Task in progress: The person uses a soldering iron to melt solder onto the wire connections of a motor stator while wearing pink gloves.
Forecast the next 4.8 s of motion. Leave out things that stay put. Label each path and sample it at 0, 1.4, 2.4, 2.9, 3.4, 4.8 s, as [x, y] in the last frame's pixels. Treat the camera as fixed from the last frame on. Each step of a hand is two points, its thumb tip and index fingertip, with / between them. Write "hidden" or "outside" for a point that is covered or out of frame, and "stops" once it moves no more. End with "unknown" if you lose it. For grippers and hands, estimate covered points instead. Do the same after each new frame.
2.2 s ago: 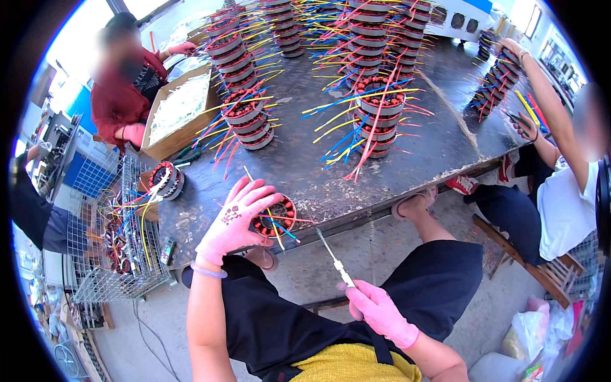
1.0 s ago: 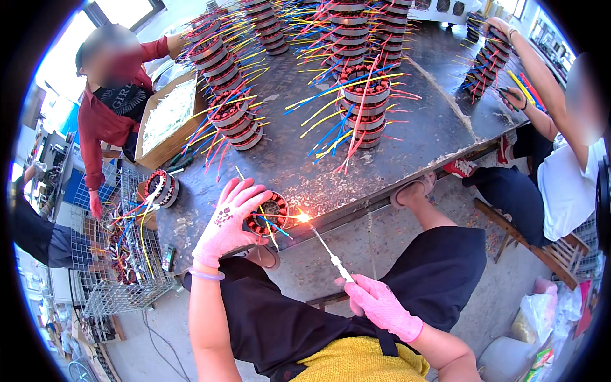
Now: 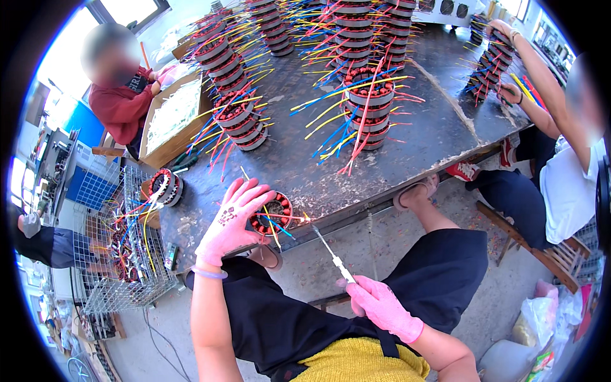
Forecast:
red-wound motor stator with colored leads: [270, 213] [269, 213] [269, 213] [269, 213] hidden [266, 201]

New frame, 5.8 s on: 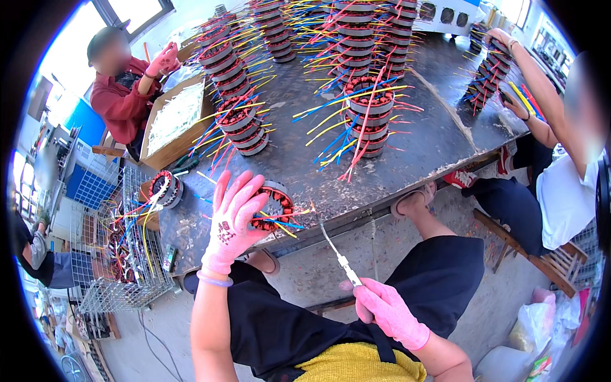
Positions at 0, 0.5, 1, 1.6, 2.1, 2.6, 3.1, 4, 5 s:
slim soldering torch with white handle: [348, 270] [347, 270] [348, 270] [348, 269] [356, 268] [400, 257] [418, 244] [416, 250] hidden
red-wound motor stator with colored leads: [269, 207] [269, 207] [269, 207] [270, 207] [268, 211] [257, 246] [228, 101] [238, 112] hidden
left hand: [268, 225]/[266, 195] [270, 225]/[267, 196] [269, 226]/[267, 196] [270, 226]/[266, 197] [275, 230]/[263, 196] [278, 295]/[245, 212] [237, 112]/[219, 86] [246, 135]/[228, 90] unknown

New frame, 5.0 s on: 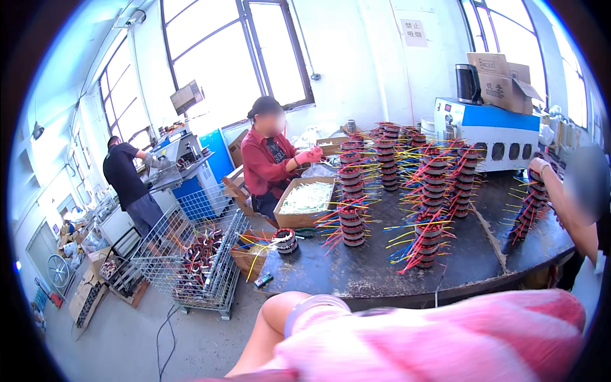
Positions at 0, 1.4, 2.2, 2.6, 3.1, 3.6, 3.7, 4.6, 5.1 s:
slim soldering torch with white handle: hidden [459, 318] [457, 311] [455, 314] [454, 313] [463, 316] [468, 316] [426, 322] [419, 321]
red-wound motor stator with colored leads: [351, 209] [366, 201] [371, 204] [371, 204] [368, 197] stops
red-wound motor stator with colored leads: [430, 225] [430, 225] [430, 225] [430, 225] [430, 225] [430, 225] [458, 207] [359, 267] [358, 269]
left hand: outside [372, 216]/[364, 183] [374, 218]/[374, 180] [372, 219]/[373, 181] [368, 218]/[367, 177] [452, 225]/[443, 192] [455, 230]/[447, 195] [373, 290]/[381, 254] [375, 291]/[384, 256]
right hand: [434, 339]/[423, 337] [462, 329]/[453, 350] [457, 323]/[443, 329] [455, 325]/[448, 345] [457, 326]/[448, 343] [462, 327]/[452, 339] [465, 328]/[454, 340] [428, 332]/[416, 334] [421, 330]/[414, 349]

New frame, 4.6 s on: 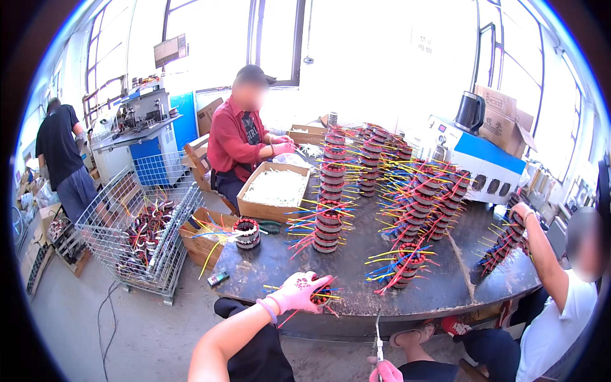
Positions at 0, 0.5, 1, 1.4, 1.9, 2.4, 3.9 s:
slim soldering torch with white handle: [380, 351] [374, 350] [374, 349] [371, 347] [370, 346] [363, 344] [356, 360]
right hand: [383, 361]/[369, 362] [376, 359]/[369, 376] [377, 358]/[364, 366] [376, 356]/[368, 374] [374, 355]/[367, 373] [365, 356]/[352, 353] [357, 370]/[347, 371]

